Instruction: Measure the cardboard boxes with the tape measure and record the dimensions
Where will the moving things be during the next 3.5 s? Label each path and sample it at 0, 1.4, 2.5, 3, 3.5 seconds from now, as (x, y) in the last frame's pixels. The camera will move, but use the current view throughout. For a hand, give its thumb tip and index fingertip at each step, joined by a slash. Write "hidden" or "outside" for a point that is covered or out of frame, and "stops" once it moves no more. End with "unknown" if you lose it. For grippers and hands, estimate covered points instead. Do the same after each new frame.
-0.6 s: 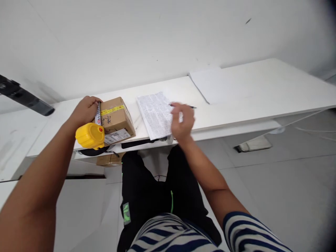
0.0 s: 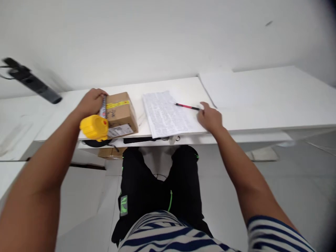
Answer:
small cardboard box with yellow tape: (120, 115) (118, 122) (112, 118) (111, 120) (107, 119)
yellow tape measure: (94, 127) (136, 97) (122, 95) (124, 97) (125, 92)
left hand: (102, 96)/(107, 95) (96, 91)/(99, 100) (63, 100)/(89, 100) (81, 102)/(85, 98) (84, 101)/(81, 98)
right hand: (199, 108)/(200, 104) (131, 96)/(137, 89) (120, 84)/(126, 85) (121, 88)/(126, 86) (153, 90)/(154, 82)

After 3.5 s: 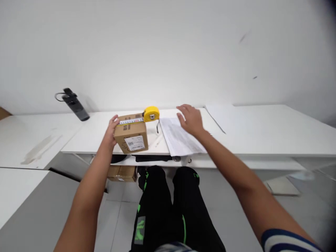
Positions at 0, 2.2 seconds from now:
small cardboard box with yellow tape: (131, 134) (127, 128)
yellow tape measure: (151, 113) (138, 118)
right hand: (176, 113)/(175, 107) (207, 140)/(215, 148)

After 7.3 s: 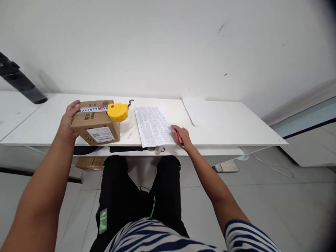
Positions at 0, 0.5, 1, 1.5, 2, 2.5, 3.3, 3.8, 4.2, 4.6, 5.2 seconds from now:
small cardboard box with yellow tape: (97, 123) (95, 119) (94, 116) (93, 128) (84, 124) (95, 120) (79, 124) (78, 136) (77, 136) (80, 135) (83, 133)
yellow tape measure: (118, 112) (118, 116) (118, 119) (116, 118) (103, 135) (92, 133) (118, 120) (94, 117) (92, 114) (101, 114) (103, 113)
red and black pen: (179, 137) (182, 130) (180, 114) (181, 119) stops
right hand: (172, 130)/(170, 128) (177, 125)/(178, 122) (182, 120)/(192, 112) (121, 125)/(114, 110) (96, 143)/(96, 118) (74, 144)/(88, 114) (114, 120)/(120, 111) (81, 110)/(87, 114) (83, 110)/(86, 114) (88, 107)/(93, 111) (84, 104)/(94, 110)

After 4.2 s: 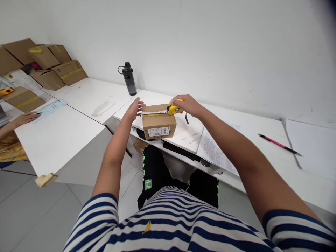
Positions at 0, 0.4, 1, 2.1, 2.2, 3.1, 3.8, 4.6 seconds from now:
small cardboard box with yellow tape: (159, 122) (160, 122) (161, 121) (167, 119) (167, 118) (167, 120) (167, 120) (167, 117)
yellow tape measure: (175, 108) (179, 108) (179, 108) (199, 106) (196, 107) (191, 108) (188, 107) (189, 104)
red and black pen: (279, 144) (279, 144) (279, 144) (279, 144) (279, 144) (279, 144) (279, 144) (269, 133)
left hand: (139, 97)/(142, 104) (152, 95)/(152, 105) (154, 102)/(150, 108) (164, 100)/(158, 109) (163, 100)/(157, 109) (163, 100)/(158, 108) (163, 101)/(158, 108) (163, 99)/(155, 105)
right hand: (170, 103)/(170, 106) (174, 102)/(175, 105) (172, 98)/(176, 104) (197, 94)/(200, 103) (194, 94)/(197, 103) (189, 98)/(190, 104) (185, 103)/(186, 104) (265, 129)/(273, 124)

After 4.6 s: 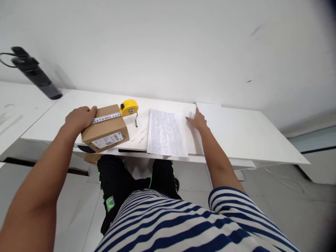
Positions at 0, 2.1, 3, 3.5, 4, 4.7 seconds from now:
small cardboard box with yellow tape: (106, 129) (120, 121) (120, 122) (124, 120) (106, 133) (123, 129)
yellow tape measure: (129, 108) (116, 108) (114, 108) (118, 107) (127, 112) (126, 121)
red and black pen: (190, 119) (188, 109) (189, 108) (189, 108) (177, 117) (168, 114)
left hand: (96, 108)/(91, 115) (93, 107)/(86, 113) (90, 107)/(84, 113) (92, 105)/(88, 114) (94, 111)/(92, 118) (73, 99)/(93, 114)
right hand: (188, 116)/(191, 112) (178, 108)/(184, 113) unknown

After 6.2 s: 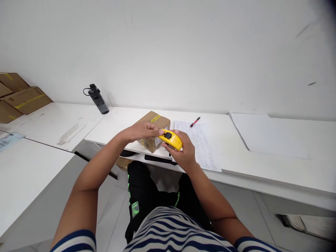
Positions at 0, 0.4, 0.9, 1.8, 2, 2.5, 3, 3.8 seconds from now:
small cardboard box with yellow tape: (153, 130) (153, 130) (153, 131) (154, 130) (153, 131) (147, 136) (143, 138) (143, 138)
yellow tape measure: (172, 139) (185, 139) (169, 134) (168, 132) (169, 132) (178, 130) (173, 127) (180, 130)
left hand: (165, 130)/(151, 136) (141, 111)/(137, 116) (146, 116)/(143, 120) (147, 116)/(144, 121) (146, 113)/(144, 122) (132, 123)/(134, 127) (119, 118)/(115, 115) (132, 110)/(127, 116)
right hand: (162, 146)/(171, 132) (178, 144)/(191, 134) (166, 137)/(168, 127) (164, 135)/(168, 124) (166, 135)/(173, 125) (178, 127)/(182, 122) (167, 129)/(178, 118) (172, 136)/(184, 121)

